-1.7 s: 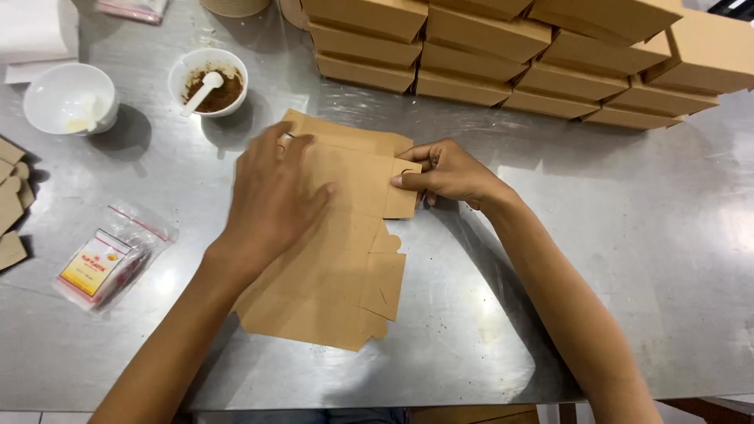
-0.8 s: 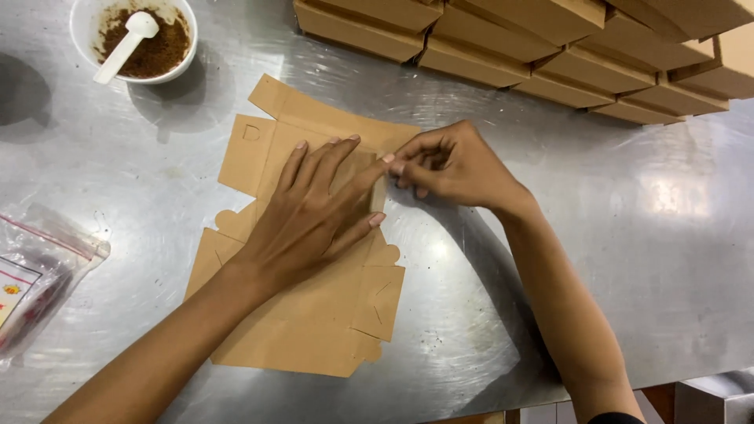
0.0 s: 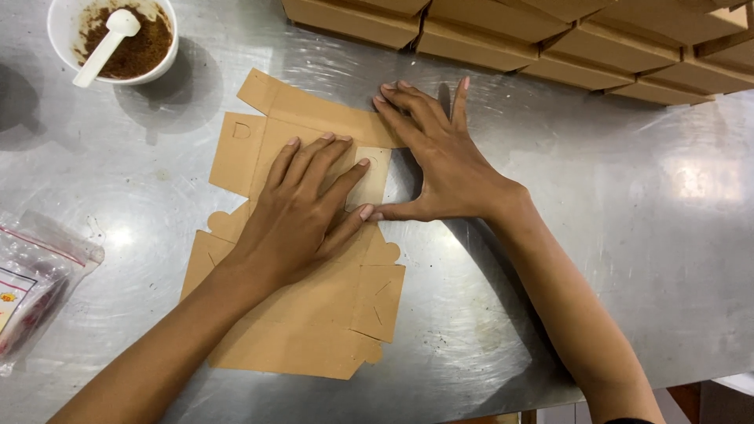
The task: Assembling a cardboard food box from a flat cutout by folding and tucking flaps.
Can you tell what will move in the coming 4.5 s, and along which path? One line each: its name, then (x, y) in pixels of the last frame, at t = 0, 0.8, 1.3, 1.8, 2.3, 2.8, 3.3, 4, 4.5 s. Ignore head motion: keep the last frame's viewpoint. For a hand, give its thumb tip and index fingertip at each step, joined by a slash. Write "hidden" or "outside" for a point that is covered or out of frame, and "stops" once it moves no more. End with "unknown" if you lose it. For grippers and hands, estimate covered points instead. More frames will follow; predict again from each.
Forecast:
left hand: (370, 208)/(365, 166) (368, 206)/(366, 167) (367, 204)/(367, 165) (370, 204)/(366, 166) (369, 203)/(366, 167) (369, 204)/(366, 165) (367, 203)/(366, 165) (368, 202)/(365, 166) (360, 197)/(361, 162)
right hand: (368, 221)/(373, 96) (381, 156)/(379, 94) (380, 171)/(375, 98) (372, 212)/(372, 98) (376, 200)/(376, 101) (382, 153)/(379, 98) (379, 177)/(379, 96) (370, 218)/(372, 100) (378, 188)/(378, 99)

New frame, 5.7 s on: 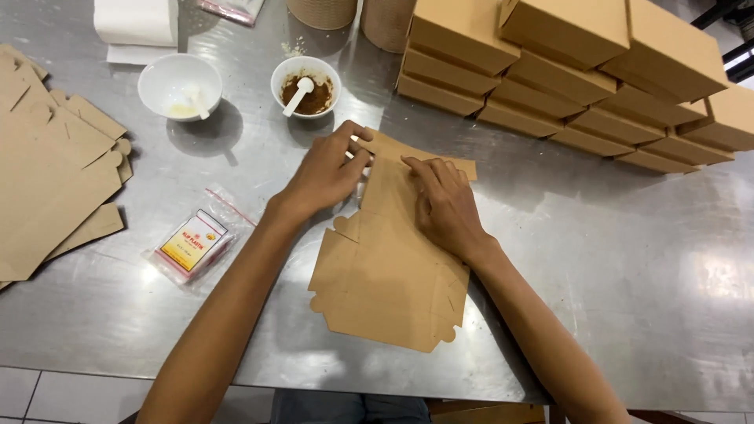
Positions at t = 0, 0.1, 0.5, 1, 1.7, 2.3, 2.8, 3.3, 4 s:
left hand: (365, 154)/(370, 141) (369, 158)/(376, 146) (368, 165)/(378, 156) (359, 179)/(363, 152) (360, 220)/(370, 155) (358, 217)/(368, 154) (360, 175)/(368, 149) (362, 181)/(371, 150) (357, 226)/(370, 152)
right hand: (430, 192)/(404, 163) (429, 191)/(406, 159) (416, 194)/(383, 180) (407, 216)/(373, 198) stops

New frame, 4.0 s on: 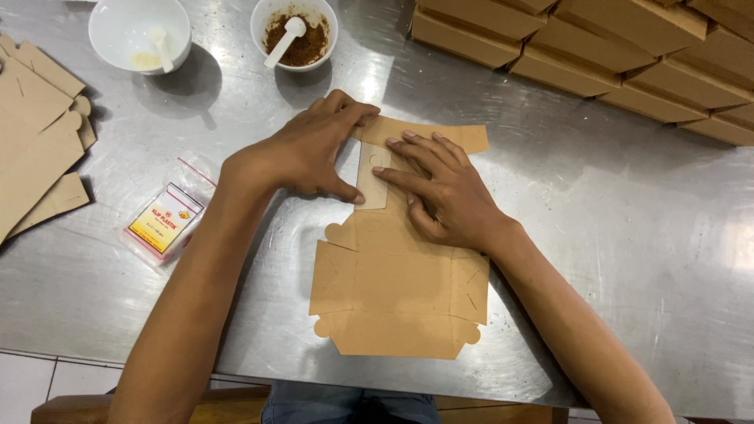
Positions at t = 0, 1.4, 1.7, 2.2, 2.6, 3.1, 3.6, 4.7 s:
flat brown cardboard box cutout: (404, 236) (403, 236) (403, 235) (403, 238) (408, 243) (427, 221) (413, 268) (395, 265)
left hand: (355, 205)/(372, 115) (355, 166)/(369, 111) (357, 181)/(369, 114) (354, 203)/(371, 113) (391, 219)/(366, 123) (364, 189)/(337, 91) (336, 343)/(396, 331) (437, 335)/(438, 248)
right hand: (415, 195)/(377, 173) (415, 197)/(376, 173) (414, 199)/(377, 174) (443, 181)/(426, 160) (469, 210)/(488, 182) (533, 194)/(547, 182) (540, 275)/(530, 297) (481, 256)/(454, 267)

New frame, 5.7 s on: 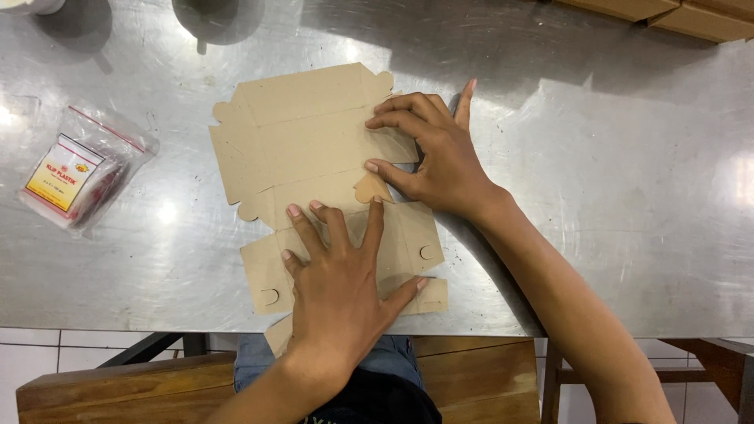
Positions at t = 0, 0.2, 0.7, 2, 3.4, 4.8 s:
left hand: (427, 279)/(373, 199) (426, 277)/(373, 199) (424, 278)/(373, 199) (422, 280)/(376, 196) (420, 282)/(373, 198) (282, 256)/(259, 214)
right hand: (366, 166)/(368, 128) (368, 169)/(369, 126) (387, 200)/(372, 126) (386, 199)/(371, 132) (370, 164)/(370, 126) (357, 202)/(311, 177)

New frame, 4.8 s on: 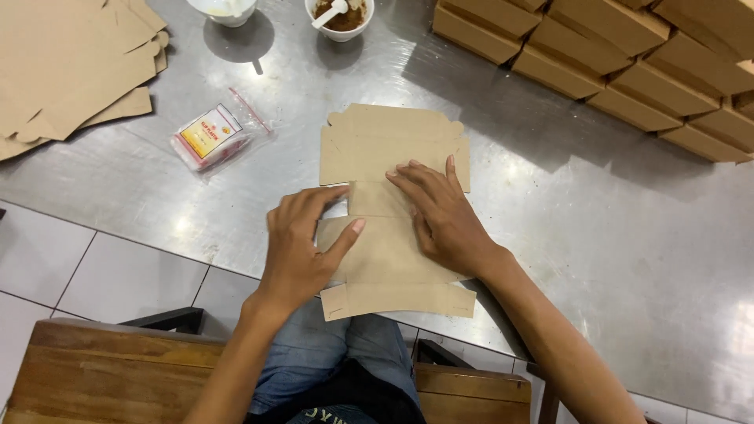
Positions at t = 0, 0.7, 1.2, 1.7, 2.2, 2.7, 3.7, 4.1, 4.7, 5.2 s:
flat brown cardboard box cutout: (395, 205) (394, 206) (393, 204) (393, 204) (393, 203) (394, 204) (396, 208) (412, 212) (403, 185) (399, 183)
left hand: (361, 227)/(349, 193) (350, 183)/(352, 172) (349, 209)/(354, 170) (351, 194)/(353, 165) (350, 187)/(354, 164) (349, 212)/(354, 164) (344, 205)/(355, 186) (339, 194)/(338, 166) (373, 209)/(350, 162) (443, 236)/(434, 185)
right hand: (415, 211)/(387, 181) (391, 221)/(370, 200) (391, 220)/(370, 200) (392, 220)/(371, 199) (392, 219)/(372, 199) (392, 220)/(372, 199) (457, 210)/(445, 196) (479, 204)/(482, 188) (452, 186)/(466, 182) (449, 189)/(447, 177)

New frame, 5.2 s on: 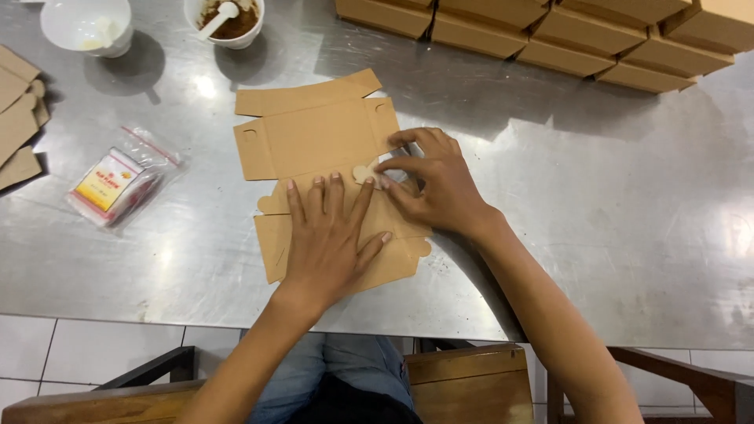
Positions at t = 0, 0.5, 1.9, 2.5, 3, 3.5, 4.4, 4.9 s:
left hand: (389, 234)/(369, 182) (388, 234)/(363, 184) (352, 247)/(343, 195) (278, 221)/(259, 200) (283, 214)/(261, 171) (265, 183)/(261, 154) (289, 204)/(270, 143) (280, 191)/(267, 144)
right hand: (384, 184)/(379, 171) (376, 169)/(383, 128) (374, 177)/(381, 137) (342, 178)/(314, 171) (347, 182)/(304, 171) (332, 187)/(296, 186) (323, 185)/(297, 182) (323, 184)/(298, 180)

